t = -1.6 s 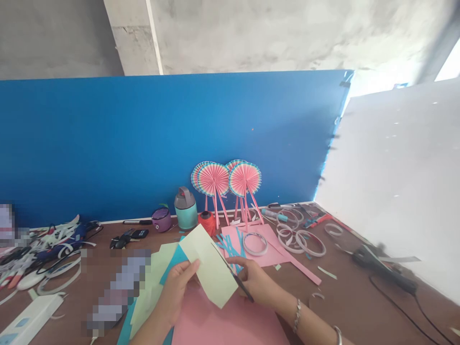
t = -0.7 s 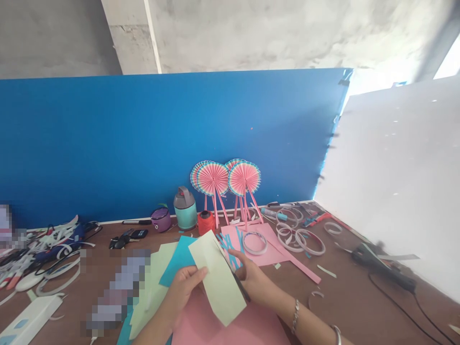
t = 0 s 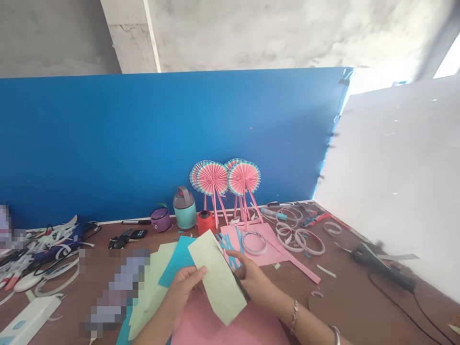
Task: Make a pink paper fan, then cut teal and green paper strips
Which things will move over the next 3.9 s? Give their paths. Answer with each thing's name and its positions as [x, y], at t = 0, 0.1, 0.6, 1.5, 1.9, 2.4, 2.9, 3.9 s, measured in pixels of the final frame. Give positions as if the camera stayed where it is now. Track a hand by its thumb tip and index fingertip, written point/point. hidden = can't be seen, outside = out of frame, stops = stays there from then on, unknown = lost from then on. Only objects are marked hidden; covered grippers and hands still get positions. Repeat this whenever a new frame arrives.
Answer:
light green paper piece: [217, 277] [217, 277] [217, 277] [220, 285] [225, 291] [225, 290] [219, 277] [193, 252]
left hand: [208, 266]/[214, 279] [208, 266]/[214, 280] [208, 266]/[214, 280] [213, 270]/[209, 288] [216, 275]/[213, 295] [218, 276]/[216, 296] [212, 271]/[209, 290] [188, 253]/[191, 267]
right hand: [229, 285]/[225, 255] [228, 286]/[225, 255] [229, 286]/[225, 256] [230, 284]/[225, 254] [230, 283]/[227, 251] [230, 282]/[227, 252] [227, 278]/[228, 253] [229, 296]/[224, 264]

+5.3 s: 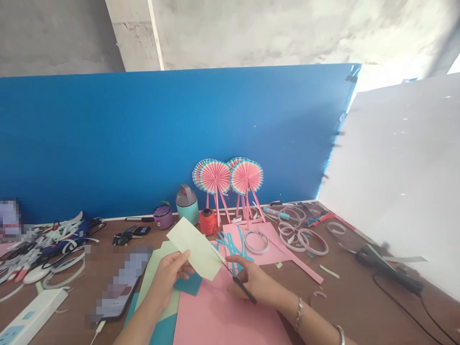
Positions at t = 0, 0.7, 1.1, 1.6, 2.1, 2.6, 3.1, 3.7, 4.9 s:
light green paper piece: [195, 249] [196, 249] [196, 249] [196, 250] [199, 253] [205, 258] [206, 258] [206, 262] [213, 271]
left hand: [191, 251]/[193, 265] [191, 251]/[195, 262] [192, 251]/[195, 263] [193, 252]/[195, 266] [195, 254]/[196, 269] [200, 257]/[204, 272] [200, 258]/[204, 272] [200, 256]/[202, 272] [209, 263]/[206, 281]
right hand: [231, 292]/[227, 262] [233, 287]/[230, 286] [236, 288]/[232, 290] [231, 291]/[229, 287] [232, 290]/[229, 285] [234, 290]/[232, 288] [237, 289]/[233, 287] [236, 290]/[234, 288] [231, 287]/[223, 264]

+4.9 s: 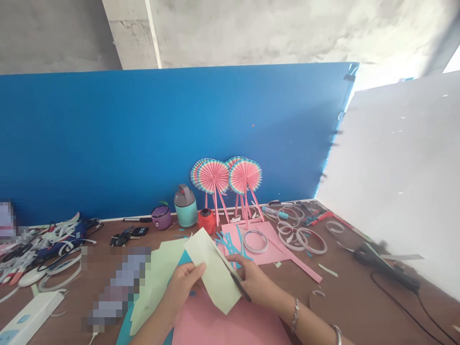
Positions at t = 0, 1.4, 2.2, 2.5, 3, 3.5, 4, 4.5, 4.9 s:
light green paper piece: [212, 271] [222, 286] [222, 285] [222, 285] [223, 288] [213, 272] [191, 251] stops
left hand: [207, 263]/[204, 281] [218, 273]/[225, 289] [217, 271]/[224, 287] [218, 272]/[224, 286] [218, 273]/[225, 289] [208, 263]/[214, 272] [189, 251]/[193, 258] [190, 252]/[196, 255] [191, 252]/[196, 255]
right hand: [230, 288]/[222, 264] [226, 283]/[223, 259] [229, 284]/[223, 259] [230, 284]/[222, 260] [230, 283]/[223, 259] [227, 274]/[229, 253] [229, 298]/[224, 266] stops

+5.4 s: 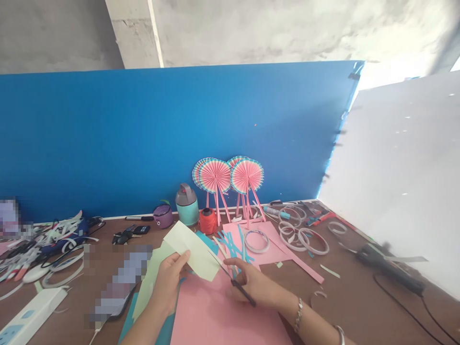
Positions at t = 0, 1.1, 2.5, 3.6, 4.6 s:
light green paper piece: [193, 250] [192, 250] [202, 258] [207, 263] [209, 266]
left hand: [191, 250]/[197, 254] [192, 251]/[197, 254] [200, 256]/[202, 267] [203, 260]/[208, 271] [205, 260]/[210, 271]
right hand: [229, 296]/[225, 265] [233, 292]/[230, 294] [236, 291]/[232, 289] [229, 291]/[226, 278] [229, 289]/[224, 271]

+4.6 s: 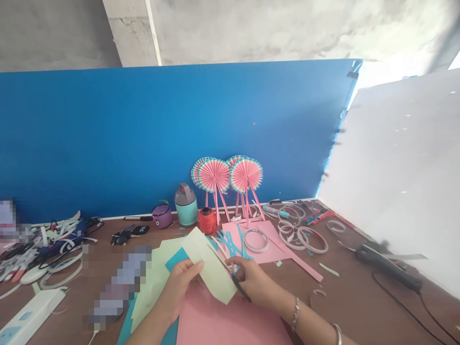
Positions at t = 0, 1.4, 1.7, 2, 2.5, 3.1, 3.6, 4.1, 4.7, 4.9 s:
light green paper piece: [208, 265] [214, 284] [217, 284] [219, 288] [222, 293] [223, 293] [218, 283] [208, 263] [188, 249] [189, 248]
black-handled scissors: [231, 275] [230, 277] [229, 277] [229, 277] [230, 276] [231, 275] [233, 266] [235, 265] [228, 272] [228, 273]
left hand: [204, 260]/[209, 270] [212, 264]/[217, 281] [216, 268]/[216, 285] [218, 271]/[214, 293] [220, 273]/[218, 294] [220, 272]/[219, 291] [212, 266]/[211, 284] [213, 267]/[208, 277] [194, 252]/[188, 270] [195, 253]/[189, 270]
right hand: [229, 288]/[224, 271] [228, 291]/[222, 267] [225, 287]/[223, 262] [227, 289]/[222, 262] [225, 287]/[221, 261] [227, 287]/[221, 261] [224, 275]/[226, 258] [229, 277]/[228, 253] [224, 295]/[223, 280] [225, 296]/[224, 282]

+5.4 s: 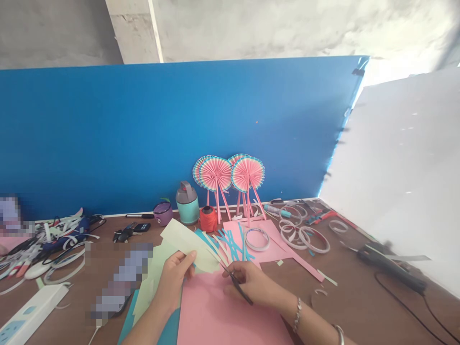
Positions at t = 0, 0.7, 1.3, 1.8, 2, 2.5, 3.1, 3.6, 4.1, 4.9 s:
light green paper piece: [190, 246] [192, 246] [197, 251] [198, 252] [195, 248] [196, 249] [200, 252] [204, 256] [204, 256] [206, 261]
left hand: [198, 251]/[191, 269] [196, 251]/[191, 270] [197, 252]/[194, 266] [197, 252]/[196, 264] [197, 251]/[194, 265] [201, 253]/[198, 268] [204, 255]/[198, 272] [207, 258]/[202, 273] [207, 259]/[201, 274] [205, 255]/[202, 273]
right hand: [226, 293]/[224, 281] [227, 291]/[226, 282] [232, 291]/[228, 285] [238, 290]/[230, 291] [236, 290]/[229, 290] [230, 290]/[227, 287] [230, 290]/[226, 286] [233, 291]/[233, 288] [237, 290]/[235, 287] [233, 289]/[235, 289]

